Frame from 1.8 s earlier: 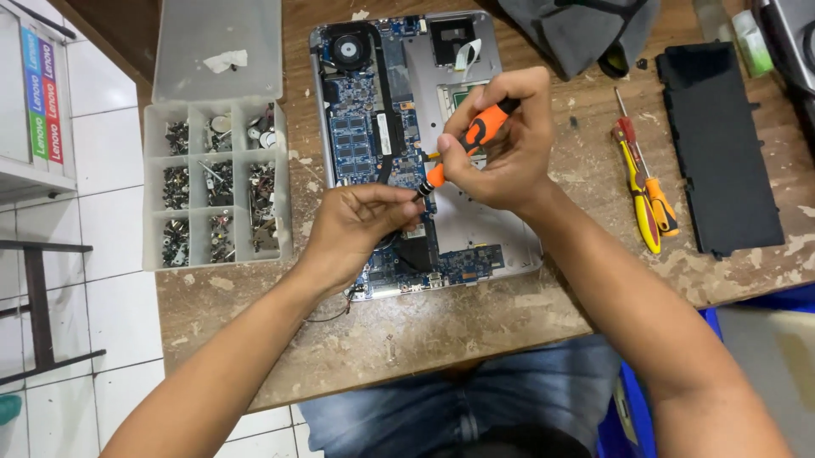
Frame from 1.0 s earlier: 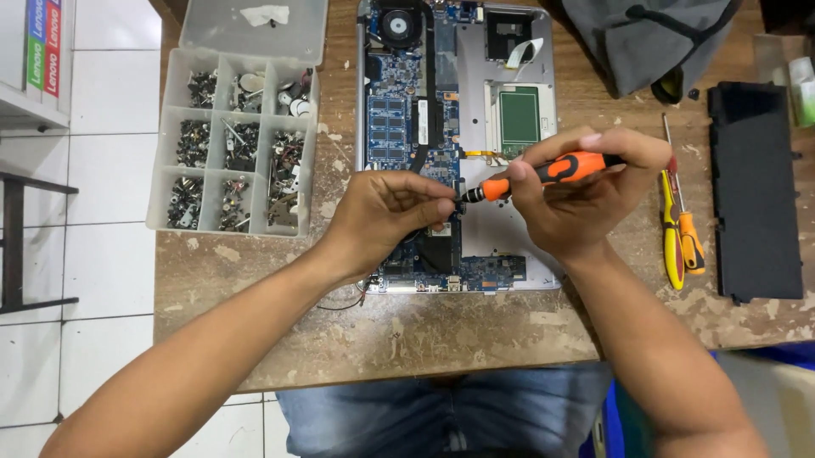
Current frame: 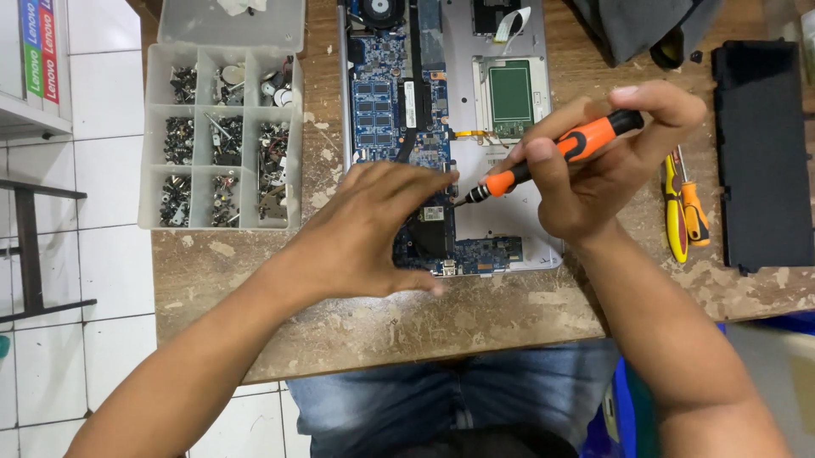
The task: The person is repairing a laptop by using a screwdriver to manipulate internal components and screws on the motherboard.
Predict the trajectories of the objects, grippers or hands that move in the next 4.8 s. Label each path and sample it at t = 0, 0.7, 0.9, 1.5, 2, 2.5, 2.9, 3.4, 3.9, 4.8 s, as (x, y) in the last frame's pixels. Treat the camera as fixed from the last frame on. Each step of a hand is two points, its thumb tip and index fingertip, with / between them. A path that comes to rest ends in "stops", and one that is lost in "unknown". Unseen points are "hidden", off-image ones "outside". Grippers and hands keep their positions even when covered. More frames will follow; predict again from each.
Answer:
orange and black screwdriver: (554, 155) (490, 166) (490, 151) (472, 179) (484, 175) (472, 190) (461, 196) (455, 202) (453, 213) (444, 209)
opened laptop with exposed motherboard: (448, 127) (451, 89) (454, 84) stops
left hand: (441, 299)/(453, 180) (442, 248)/(442, 182) (442, 247)/(444, 179) (424, 251)/(426, 171) (417, 255)/(394, 199) (424, 256)/(412, 200) (425, 249)/(419, 224) (428, 245)/(418, 224) (444, 250)/(428, 208) (447, 226)/(461, 192)
right hand: (535, 136)/(607, 108) (464, 175)/(501, 98) (460, 184)/(494, 96) (452, 214)/(496, 149) (454, 208)/(515, 142) (449, 229)/(481, 156) (441, 231)/(465, 163) (437, 237)/(456, 171) (454, 233)/(454, 196) (666, 377)/(721, 367)

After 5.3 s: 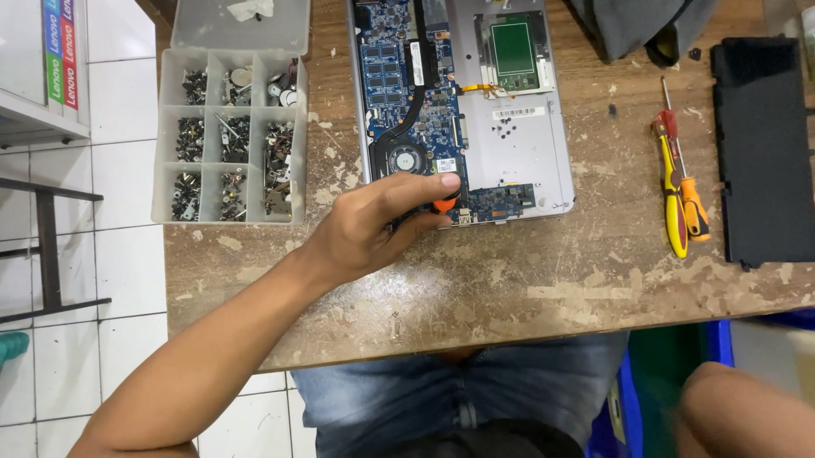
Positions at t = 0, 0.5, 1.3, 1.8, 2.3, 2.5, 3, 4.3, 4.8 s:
orange and black screwdriver: (444, 201) (443, 200) (450, 213) (455, 219) (445, 216) (448, 222) (457, 220) (446, 208) (442, 205)
left hand: (450, 225)/(456, 182) (448, 228)/(454, 180) (419, 210)/(462, 193) (416, 213)/(468, 202) (400, 206)/(454, 193) (425, 233)/(458, 205) (432, 238)/(467, 204) (440, 223)/(452, 206) (457, 222)/(448, 195)
right hand: (611, 212)/(626, 193) (706, 332)/(745, 297) (433, 232)/(462, 217) (440, 234)/(456, 219) (443, 227)/(444, 209) (435, 231)/(462, 213) (432, 229)/(470, 219) unknown

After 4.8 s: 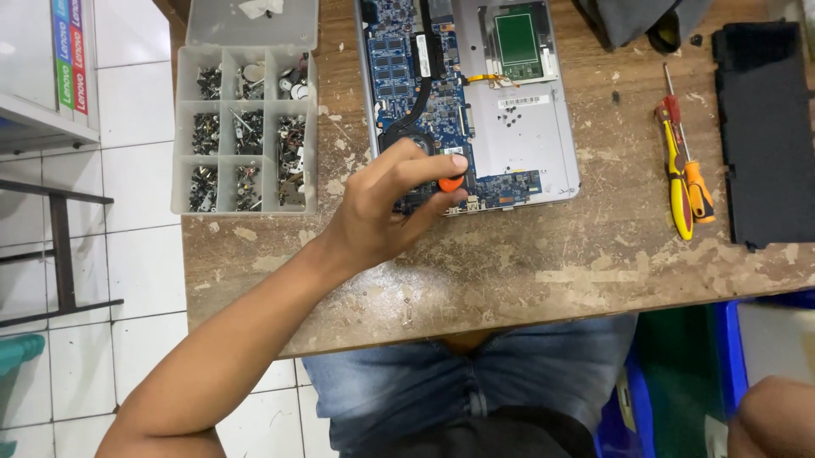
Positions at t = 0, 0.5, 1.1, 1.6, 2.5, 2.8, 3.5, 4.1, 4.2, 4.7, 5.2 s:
orange and black screwdriver: (450, 182) (463, 182) (458, 184) (459, 191) (467, 191) (464, 188) (466, 187) (467, 197) (464, 191) (465, 196) (482, 159)
left hand: (464, 200)/(455, 171) (453, 202)/(466, 173) (443, 188)/(467, 161) (437, 194)/(467, 170) (451, 201)/(482, 171) (452, 198)/(482, 166) (451, 196)/(481, 162) (456, 210)/(481, 176) (456, 209)/(481, 170) (455, 229)/(483, 178) (453, 207)/(459, 153)

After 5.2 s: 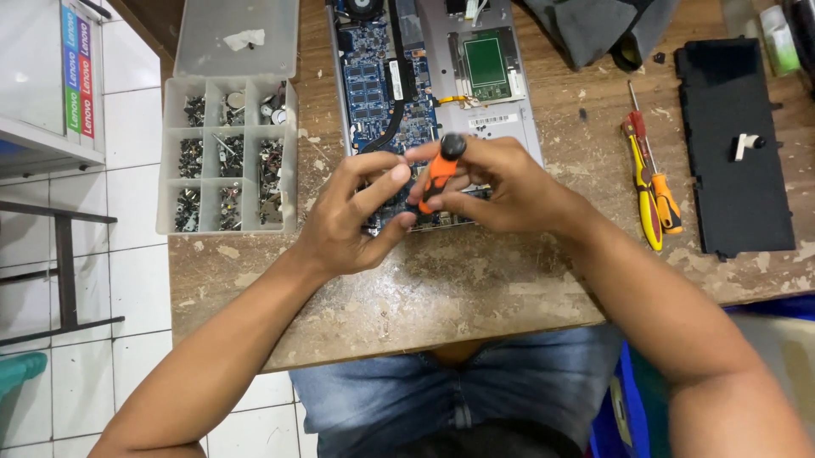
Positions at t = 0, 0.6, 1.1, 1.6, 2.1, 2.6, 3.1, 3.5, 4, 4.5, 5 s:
orange and black screwdriver: (438, 176) (513, 113) (528, 115) (516, 130) (495, 151) (438, 193) (429, 199) (427, 200) (413, 222) (412, 215) (497, 149)
left hand: (414, 221)/(414, 170) (421, 221)/(415, 210) (432, 234)/(422, 216) (433, 232)/(406, 227) (432, 231)/(403, 228) (416, 233)/(398, 221) (415, 239)/(392, 220) (417, 237)/(397, 222) (409, 238)/(392, 225) (411, 236)/(396, 222) (435, 269)/(404, 257)
right hand: (430, 204)/(412, 169) (493, 143)/(538, 57) (495, 139)/(543, 72) (486, 156)/(531, 99) (468, 183)/(511, 115) (425, 215)/(443, 159) (419, 221)/(425, 173) (414, 222)/(421, 177) (421, 226)/(405, 210) (416, 227)/(406, 201) (472, 178)/(519, 100)

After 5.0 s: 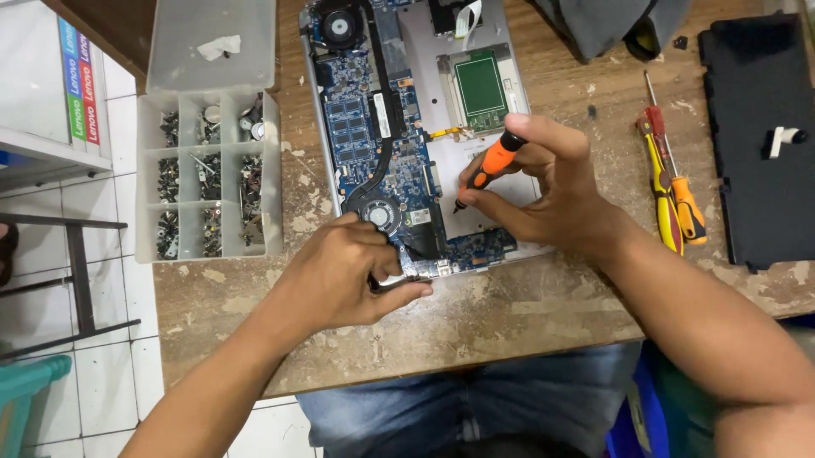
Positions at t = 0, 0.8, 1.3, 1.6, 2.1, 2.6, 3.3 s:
orange and black screwdriver: (492, 164) (506, 156) (515, 139) (519, 130) (513, 124) (539, 118) (477, 148)
left hand: (429, 293)/(396, 278) (388, 270)/(401, 273) (396, 270)/(406, 267) (426, 263)/(419, 249) (444, 231)/(438, 210) (419, 229)/(402, 211) (419, 234)/(411, 220)
right hand: (466, 195)/(515, 111) (479, 175)/(538, 100) (481, 166)/(541, 99) (486, 157)/(537, 93) (486, 149)/(527, 89) (505, 140)/(583, 63) (447, 171)/(526, 88)

